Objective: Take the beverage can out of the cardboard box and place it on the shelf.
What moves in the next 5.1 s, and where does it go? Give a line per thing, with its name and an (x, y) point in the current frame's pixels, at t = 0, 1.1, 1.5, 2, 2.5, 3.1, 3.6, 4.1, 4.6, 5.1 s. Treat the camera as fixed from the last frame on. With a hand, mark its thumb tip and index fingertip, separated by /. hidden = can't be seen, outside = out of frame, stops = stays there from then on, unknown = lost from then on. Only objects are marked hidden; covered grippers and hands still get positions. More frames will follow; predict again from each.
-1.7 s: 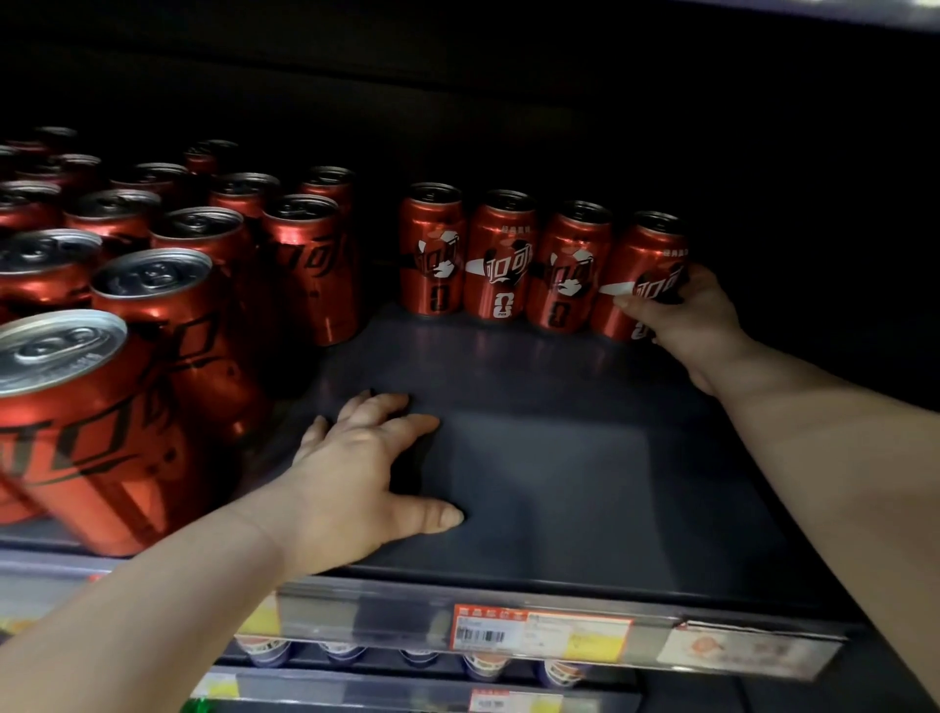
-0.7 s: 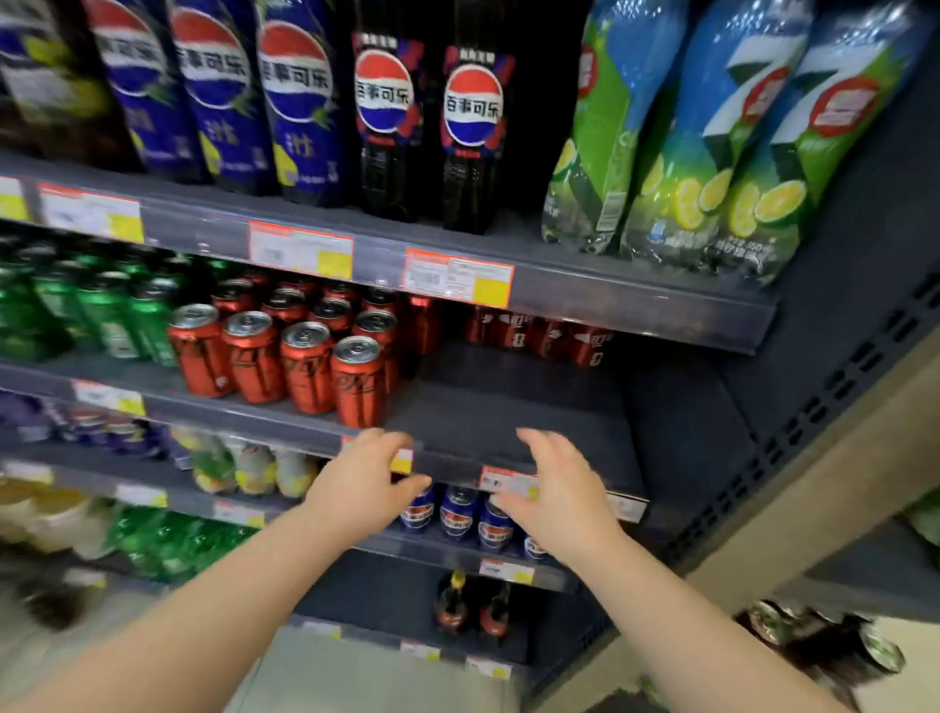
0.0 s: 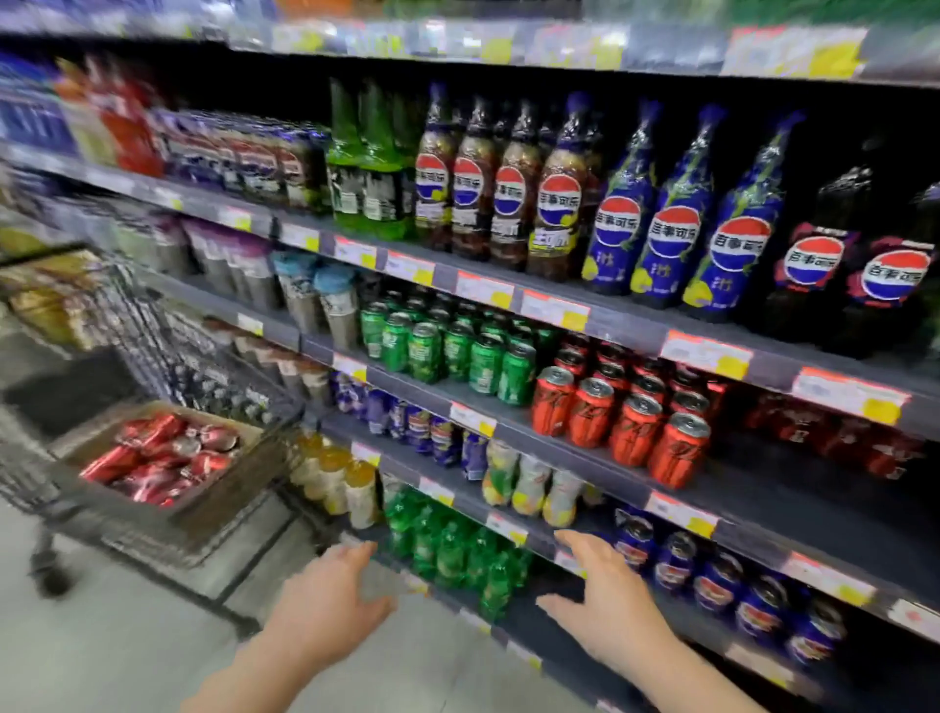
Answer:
red cola can: hidden (174, 448) (174, 448) (174, 448) (183, 452) (173, 436) (164, 415) (148, 359) (148, 354) (136, 560)
red cola can: hidden (212, 464) (212, 464) (212, 464) (212, 464) (213, 459) (194, 430) (168, 369) (140, 396) outside
left hand: (404, 585)/(387, 524) (83, 412)/(84, 392) (116, 410)/(126, 401) (135, 419)/(154, 410) (170, 460)/(198, 431) (160, 446)/(184, 421) (154, 429)/(172, 403) (150, 367)/(162, 351) (145, 360)/(184, 347) (114, 591)/(206, 538)
right hand: (531, 586)/(546, 517) (201, 412)/(228, 388) (191, 412)/(221, 396) (146, 430)/(180, 421) (183, 463)/(200, 471) (209, 445)/(224, 475) (182, 428)/(214, 431) (157, 365)/(197, 365) (137, 387)/(171, 391) outside

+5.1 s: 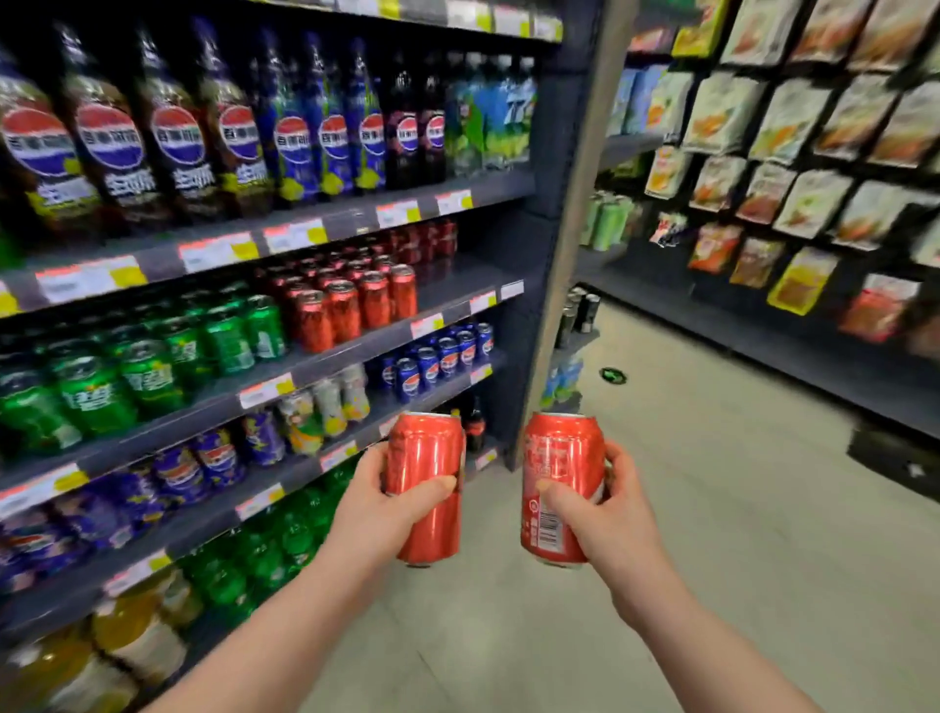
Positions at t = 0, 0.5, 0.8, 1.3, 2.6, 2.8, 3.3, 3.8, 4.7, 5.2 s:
red cola can: (426, 485) (537, 331) (572, 264) (579, 234) (458, 254) (451, 258) (454, 259) (450, 262) (454, 251) (436, 248)
red cola can: (561, 487) (642, 338) (653, 279) (620, 232) (444, 258) (444, 259) (413, 257) (399, 253) (420, 248) (420, 248)
left hand: (454, 485)/(423, 446) (557, 329)/(524, 316) (590, 264)/(558, 259) (578, 235)/(552, 233) (464, 265)/(441, 254) (455, 269)/(436, 257) (460, 274)/(438, 261) (457, 279)/(437, 265) (456, 272)/(425, 250) (450, 295)/(424, 285)
right hand: (536, 487)/(575, 435) (625, 342)/(654, 312) (639, 283)/(663, 263) (609, 237)/(613, 220) (436, 270)/(439, 246) (449, 275)/(438, 251) (419, 277)/(412, 256) (404, 273)/(400, 256) (448, 275)/(444, 255) (431, 270)/(430, 248)

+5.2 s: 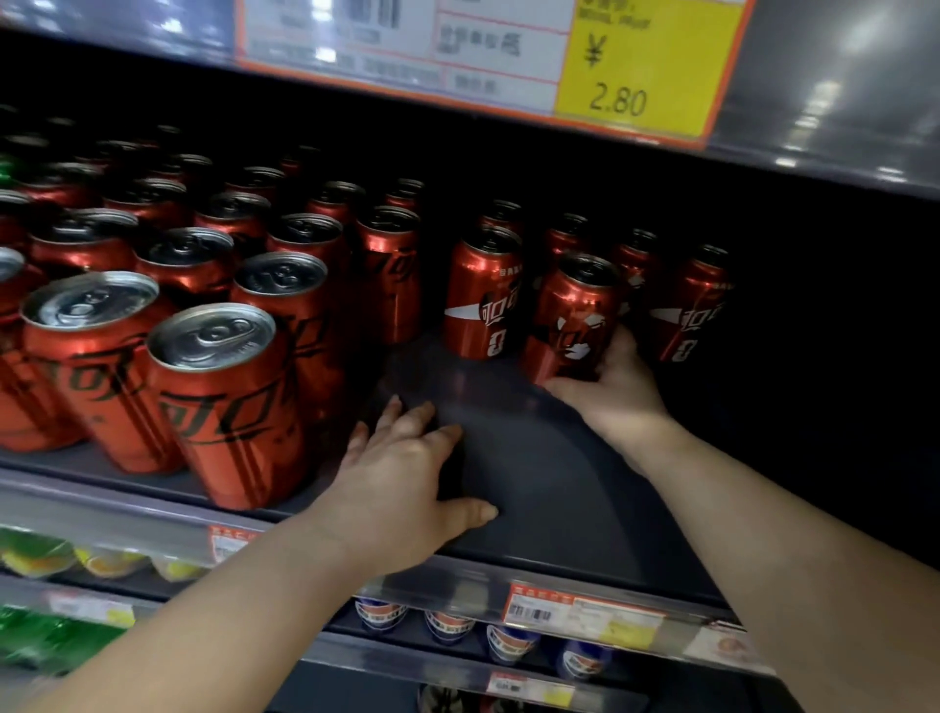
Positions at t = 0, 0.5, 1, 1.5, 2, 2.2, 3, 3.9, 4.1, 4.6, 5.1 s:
red cola can: (573, 323) (560, 308) (557, 318) stops
left hand: (493, 493)/(465, 403) (496, 492)/(467, 400) (494, 477)/(462, 402) outside unknown
right hand: (531, 373)/(586, 315) (530, 358)/(572, 311) (551, 379)/(597, 328) outside/(633, 596) unknown

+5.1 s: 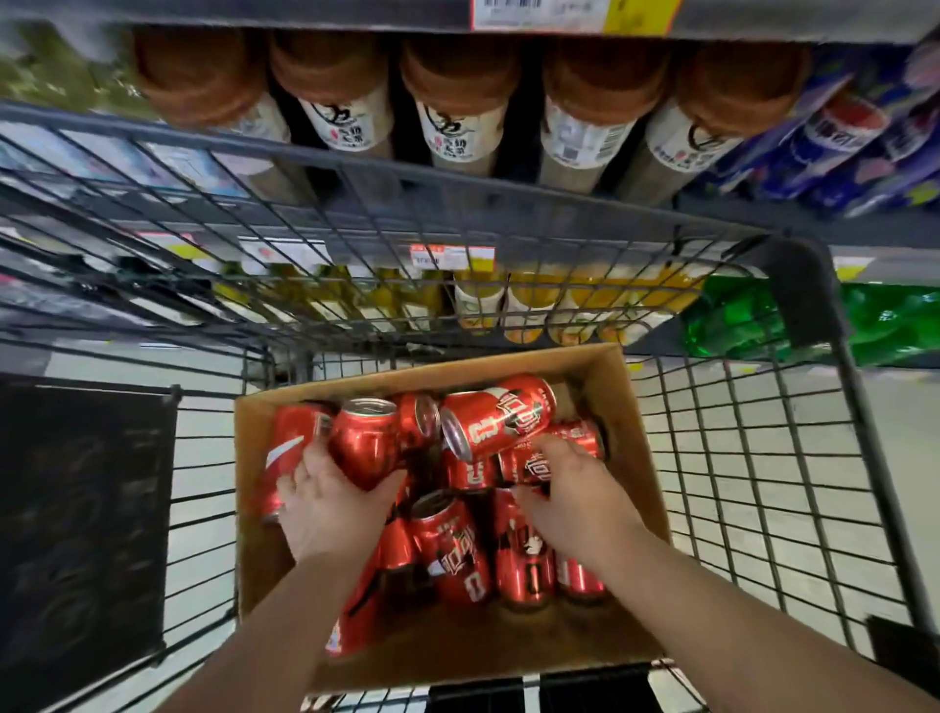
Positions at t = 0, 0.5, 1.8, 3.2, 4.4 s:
left hand: (403, 473)/(319, 441) (402, 484)/(335, 429) unknown
right hand: (509, 481)/(523, 431) (473, 383)/(523, 427) unknown

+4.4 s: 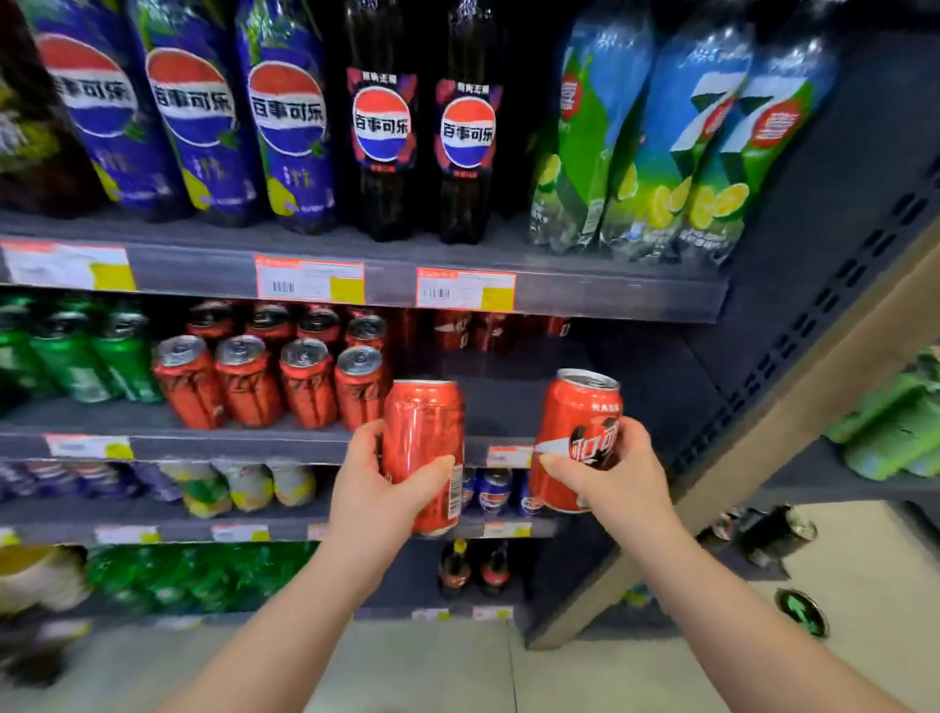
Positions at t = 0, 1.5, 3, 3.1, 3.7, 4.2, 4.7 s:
red cola can: (425, 454) (485, 363) (557, 359) (571, 354) (568, 329) stops
red cola can: (576, 440) (528, 326) stops
left hand: (456, 463)/(413, 417) (501, 381)/(479, 351) (483, 408)/(460, 371) stops
right hand: (546, 459)/(589, 419) (528, 341)/(552, 323) (539, 380)/(566, 348) (551, 373)/(583, 342) (555, 350)/(582, 321) (557, 348)/(579, 319) (562, 350)/(597, 324)

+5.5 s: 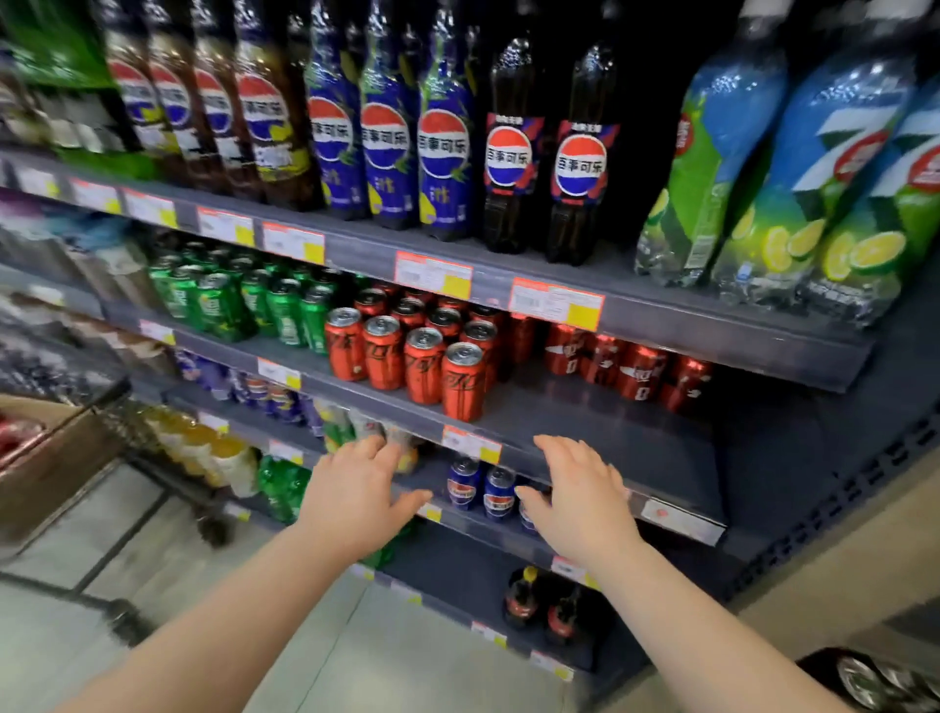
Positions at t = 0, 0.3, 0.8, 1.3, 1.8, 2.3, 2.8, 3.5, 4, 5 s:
red cola can: hidden hidden hidden (40, 460) (40, 460) (40, 460) (38, 456) outside outside outside
left hand: (432, 492)/(396, 469) (243, 519)/(227, 469) outside outside outside outside outside outside outside outside
right hand: (518, 476)/(534, 427) (354, 492)/(377, 438) outside/(44, 423) outside/(13, 352) (15, 356)/(50, 338) outside/(6, 395) (27, 462)/(58, 445) outside/(17, 418) outside/(35, 459) outside

